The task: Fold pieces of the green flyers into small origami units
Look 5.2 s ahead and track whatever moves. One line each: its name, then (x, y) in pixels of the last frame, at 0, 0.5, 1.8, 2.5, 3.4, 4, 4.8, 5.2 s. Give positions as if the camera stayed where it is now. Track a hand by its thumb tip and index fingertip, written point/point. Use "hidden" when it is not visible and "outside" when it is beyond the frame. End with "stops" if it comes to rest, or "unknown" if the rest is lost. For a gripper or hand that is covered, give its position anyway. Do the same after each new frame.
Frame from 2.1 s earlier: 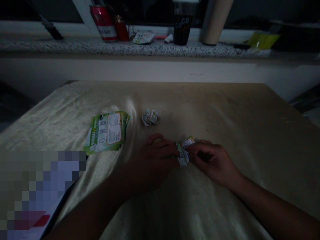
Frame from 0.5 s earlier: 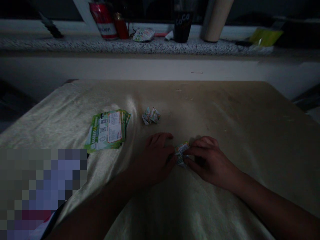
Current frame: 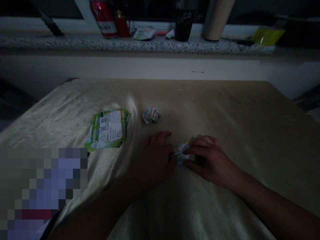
left hand: (175, 157)/(173, 156) (175, 157)/(172, 157) (176, 157)/(171, 159) (177, 156)/(171, 159) (173, 156)/(167, 159) (168, 156)/(169, 155) (179, 162)/(173, 158) (186, 166)/(175, 154)
right hand: (186, 164)/(183, 156) (187, 165)/(184, 156) (187, 166)/(179, 155) (186, 166)/(175, 156) stops

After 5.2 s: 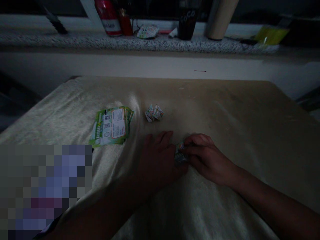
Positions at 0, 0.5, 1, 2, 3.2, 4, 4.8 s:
partly folded green and white flyer piece: (179, 154) (180, 154) (181, 153) (183, 153) (184, 160) (188, 161) (191, 166)
left hand: (187, 163)/(176, 152) (183, 159)/(173, 158) (177, 159)/(171, 156) (177, 156)/(174, 147) (169, 163)/(186, 149) (176, 166)/(180, 157) (183, 156)/(180, 158)
right hand: (189, 156)/(178, 154) (187, 161)/(180, 156) (187, 163)/(180, 156) (187, 162)/(182, 148) (194, 150)/(187, 142) (192, 155)/(190, 148) (191, 154)/(192, 157)

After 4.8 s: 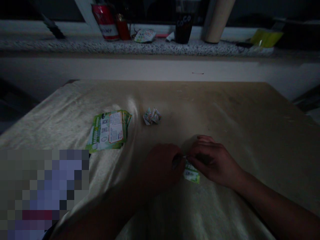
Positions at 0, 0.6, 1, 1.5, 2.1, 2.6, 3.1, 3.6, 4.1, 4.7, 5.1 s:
partly folded green and white flyer piece: (190, 170) (186, 166) (187, 156) (187, 155) (193, 153) (179, 159) stops
left hand: (182, 160)/(179, 162) (175, 153)/(171, 159) (168, 148)/(167, 144) (184, 156)/(185, 155) (183, 165)/(192, 164) (175, 146)/(176, 149) (174, 171)/(178, 158) (174, 169)/(179, 163) (175, 172)/(177, 167) (174, 173)/(176, 168) (172, 172)/(175, 169)
right hand: (190, 157)/(191, 160) (190, 160)/(190, 162) (197, 154)/(197, 157) (193, 155)/(193, 156) (200, 147)/(200, 151) (189, 166)/(186, 159) (184, 169)/(179, 159) (184, 170)/(181, 163) (186, 168)/(184, 169) (186, 170)/(183, 169) (186, 171)/(183, 168)

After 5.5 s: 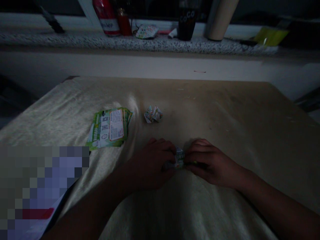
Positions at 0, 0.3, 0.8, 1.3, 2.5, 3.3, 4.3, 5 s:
left hand: (174, 172)/(176, 168) (174, 167)/(175, 168) (175, 167)/(175, 165) (173, 159)/(169, 161) (173, 158)/(168, 158) (173, 158)/(168, 159) (169, 160)/(163, 163) (164, 165)/(165, 161)
right hand: (187, 169)/(183, 167) (188, 167)/(183, 166) (186, 162)/(184, 163) (184, 155)/(184, 157) (181, 157)/(182, 155) (195, 153)/(200, 151) (187, 158)/(189, 157) (188, 158)/(184, 151)

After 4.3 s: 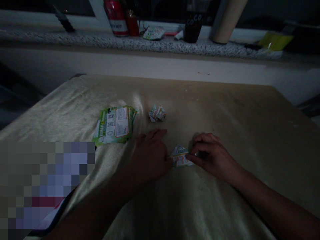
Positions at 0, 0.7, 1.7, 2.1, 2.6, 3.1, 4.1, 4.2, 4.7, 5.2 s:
left hand: (172, 158)/(165, 161) (167, 163)/(168, 159) (175, 161)/(173, 164) (173, 158)/(174, 159) (174, 158)/(174, 160) (174, 159)/(173, 161) (169, 156)/(167, 158) (170, 156)/(167, 158) (178, 159)/(173, 155) (180, 164)/(177, 157)
right hand: (189, 157)/(191, 157) (190, 157)/(186, 151) (196, 163)/(185, 161) (187, 168)/(180, 162) (187, 168)/(181, 163) (187, 168)/(181, 163) (187, 167)/(180, 162) (187, 167)/(181, 162) (189, 163)/(187, 149) (205, 151)/(195, 145)

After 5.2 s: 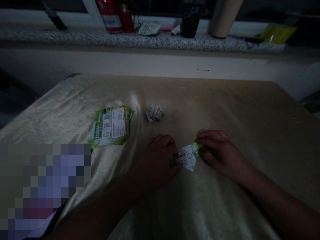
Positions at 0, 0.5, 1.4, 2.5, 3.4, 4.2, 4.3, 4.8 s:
partly folded green and white flyer piece: (187, 157) (188, 155) (187, 178) (187, 187) (185, 183) (188, 187) (188, 185) (189, 182)
left hand: (180, 165)/(177, 158) (180, 163)/(176, 158) (196, 171)/(198, 173) (192, 180)/(181, 185) (193, 171)/(181, 181) (196, 176)/(181, 183) (196, 175)/(180, 182) (196, 170)/(182, 179)
right hand: (205, 150)/(195, 144) (199, 148)/(198, 143) (200, 169)/(197, 172) (196, 183)/(203, 182) (194, 175)/(203, 183) (197, 174)/(209, 184) (196, 172)/(206, 183) (198, 175)/(207, 179)

